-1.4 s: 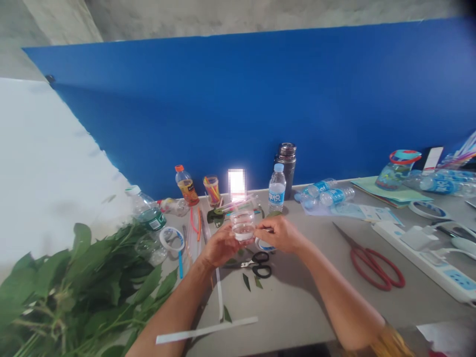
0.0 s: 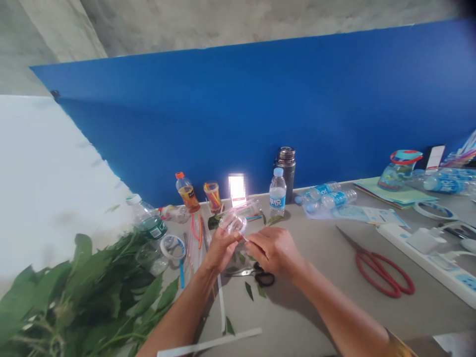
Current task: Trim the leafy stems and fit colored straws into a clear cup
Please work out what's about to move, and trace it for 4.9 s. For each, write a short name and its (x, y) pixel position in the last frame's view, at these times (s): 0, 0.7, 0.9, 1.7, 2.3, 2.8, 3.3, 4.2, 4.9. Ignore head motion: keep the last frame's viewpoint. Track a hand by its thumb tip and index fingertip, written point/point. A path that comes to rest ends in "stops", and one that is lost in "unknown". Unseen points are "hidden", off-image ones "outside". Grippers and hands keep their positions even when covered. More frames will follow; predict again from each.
clear plastic cup: (235, 223) (239, 227) (240, 227) (238, 233) (241, 238) (241, 239) (242, 239) (239, 232) (249, 221)
white double-sided tape roll: hidden hidden (266, 243) (273, 251) (281, 262) stops
small black scissors: (257, 273) (257, 273) (257, 273) (257, 273) (257, 273) (257, 274) (263, 278) (286, 250) (267, 233)
left hand: (242, 233)/(238, 213) (241, 235)/(239, 220) (240, 235)/(242, 223) (241, 232)/(242, 225) (251, 235)/(243, 231) (249, 231)/(245, 232) (247, 231)/(244, 234) (246, 231)/(240, 226) (248, 234)/(237, 217)
right hand: (249, 241)/(254, 250) (256, 234)/(260, 248) (260, 229)/(261, 240) (264, 229)/(271, 240) (286, 234)/(289, 235) (268, 270)/(262, 270) (275, 283)/(272, 281) (298, 262)/(296, 250) (278, 240)/(282, 228)

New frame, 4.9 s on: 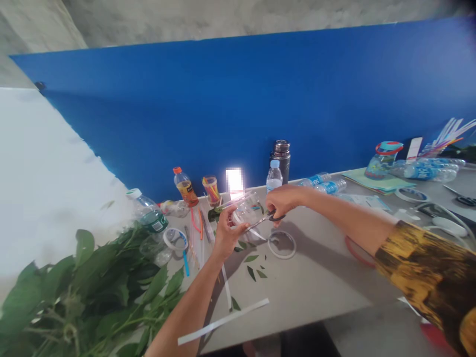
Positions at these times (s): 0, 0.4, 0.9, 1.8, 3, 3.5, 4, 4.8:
clear plastic cup: (248, 211) (248, 211) (234, 212) (283, 264) (284, 271) (283, 270) (275, 258) (233, 217)
small black scissors: (266, 218) (269, 217) (288, 228) (290, 223) (310, 222) (308, 226) stops
left hand: (248, 223)/(237, 208) (248, 223)/(239, 208) (222, 205)/(235, 211) (279, 258)/(280, 253) (281, 266)/(282, 263) (279, 262)/(281, 261) (267, 248)/(275, 249) (220, 207)/(237, 209)
right hand: (275, 226)/(280, 216) (272, 230)/(280, 217) (291, 241)/(299, 233) (282, 230)/(291, 231) (324, 233)/(321, 226) (321, 231)/(323, 228) unknown

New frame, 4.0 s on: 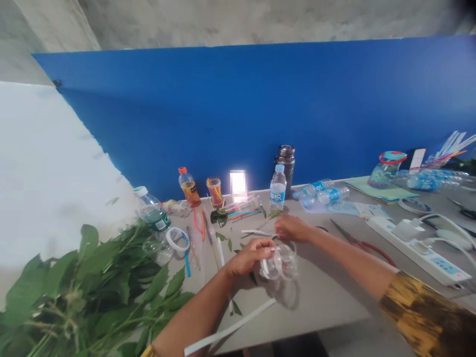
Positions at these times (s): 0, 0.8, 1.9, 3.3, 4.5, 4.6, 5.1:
clear plastic cup: (279, 263) (237, 220) (241, 213) (247, 207) (249, 210) stops
white double-sided tape roll: (284, 247) (283, 246) (302, 247) (300, 243) stops
left hand: (271, 252)/(278, 254) (224, 209)/(241, 212) (227, 210)/(246, 215) (240, 214)/(241, 207) (245, 224)/(241, 206) (241, 219)/(243, 208) (249, 223)/(240, 207)

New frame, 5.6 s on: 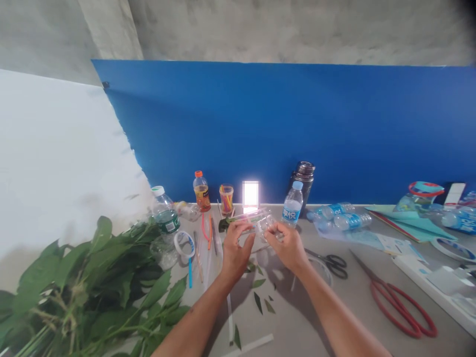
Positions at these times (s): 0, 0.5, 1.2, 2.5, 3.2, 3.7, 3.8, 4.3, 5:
left hand: (255, 234)/(253, 225) (256, 234)/(256, 232) (255, 235)/(259, 235) (255, 233)/(257, 234) (256, 233)/(259, 234) (255, 236)/(257, 241) (255, 236)/(256, 242) (250, 236)/(254, 240) (256, 233)/(256, 233)

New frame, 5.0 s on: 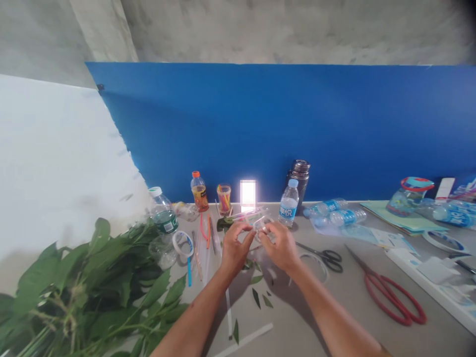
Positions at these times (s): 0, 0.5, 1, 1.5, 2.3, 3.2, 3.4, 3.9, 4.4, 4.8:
left hand: (253, 230)/(253, 231) (253, 229)/(255, 234) (256, 232)/(257, 237) (253, 229)/(254, 233) (254, 229)/(256, 233) (251, 225)/(251, 232) (249, 225)/(249, 232) (244, 223)/(244, 230) stops
right hand: (262, 232)/(263, 238) (260, 233)/(264, 236) (260, 234)/(265, 237) (264, 231)/(264, 235) (270, 229)/(269, 234) (268, 230)/(267, 232) (269, 227)/(269, 231) (274, 229)/(270, 231) (276, 225)/(271, 232) (269, 226)/(270, 234)

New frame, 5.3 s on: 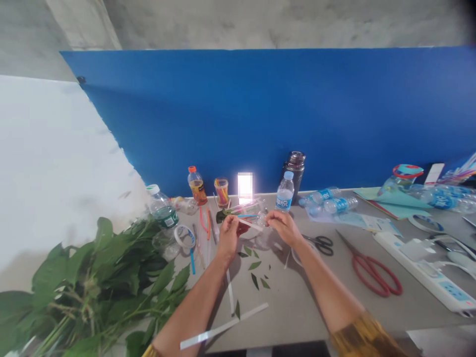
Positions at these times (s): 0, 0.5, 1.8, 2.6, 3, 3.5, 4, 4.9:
clear plastic cup: (263, 227) (261, 229) (261, 227) (260, 223) (260, 222) (262, 220) (266, 222) (278, 218)
white tape backing strip: (250, 224) (248, 224) (244, 222) (242, 209) (241, 211) (244, 212) (243, 210) (230, 213)
left hand: (240, 215)/(239, 222) (237, 214)/(235, 220) (232, 214)/(230, 219) (232, 199)/(230, 202) (227, 205)/(227, 206) (229, 203)/(228, 206) (225, 202)/(223, 206) (226, 205)/(224, 208)
right hand: (270, 221)/(266, 224) (269, 224)/(264, 225) (266, 219)/(267, 224) (267, 217)/(266, 210) (271, 218)/(267, 211) (269, 213)/(270, 207) (270, 211)/(271, 214) (289, 200)/(288, 218)

